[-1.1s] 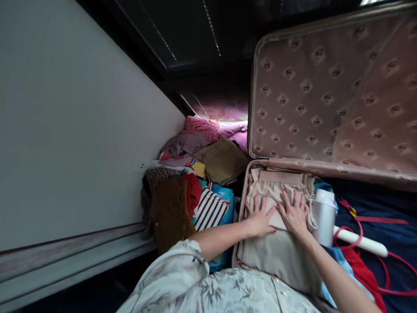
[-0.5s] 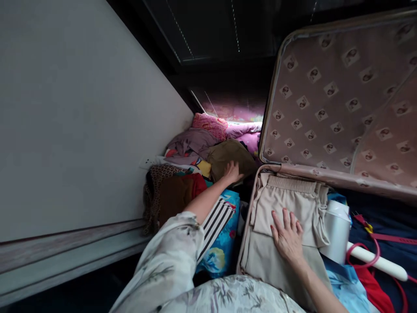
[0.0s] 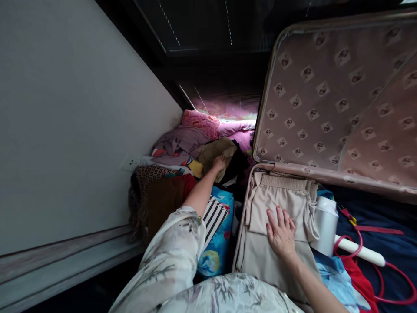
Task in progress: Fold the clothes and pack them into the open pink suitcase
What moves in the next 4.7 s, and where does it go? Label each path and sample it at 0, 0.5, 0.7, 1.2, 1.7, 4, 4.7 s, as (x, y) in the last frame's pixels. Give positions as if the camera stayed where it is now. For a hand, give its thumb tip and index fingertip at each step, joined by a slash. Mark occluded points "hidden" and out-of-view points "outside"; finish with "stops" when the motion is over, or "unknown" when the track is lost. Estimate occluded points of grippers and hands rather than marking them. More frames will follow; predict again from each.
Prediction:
folded khaki shorts: (217, 156) (208, 159) (242, 204) (410, 253) (395, 228) stops
folded dark navy garment: (238, 164) (238, 164) (238, 164) (238, 164) (238, 164) hidden outside
left hand: (226, 158)/(226, 157) (200, 155)/(200, 145) (231, 200)/(226, 193) outside/(405, 189) (370, 257)/(379, 239) unknown
right hand: (270, 225)/(268, 212) (269, 224)/(275, 205) (303, 265)/(353, 219) outside (407, 244)/(402, 237) (262, 244)/(263, 225) outside/(369, 309)

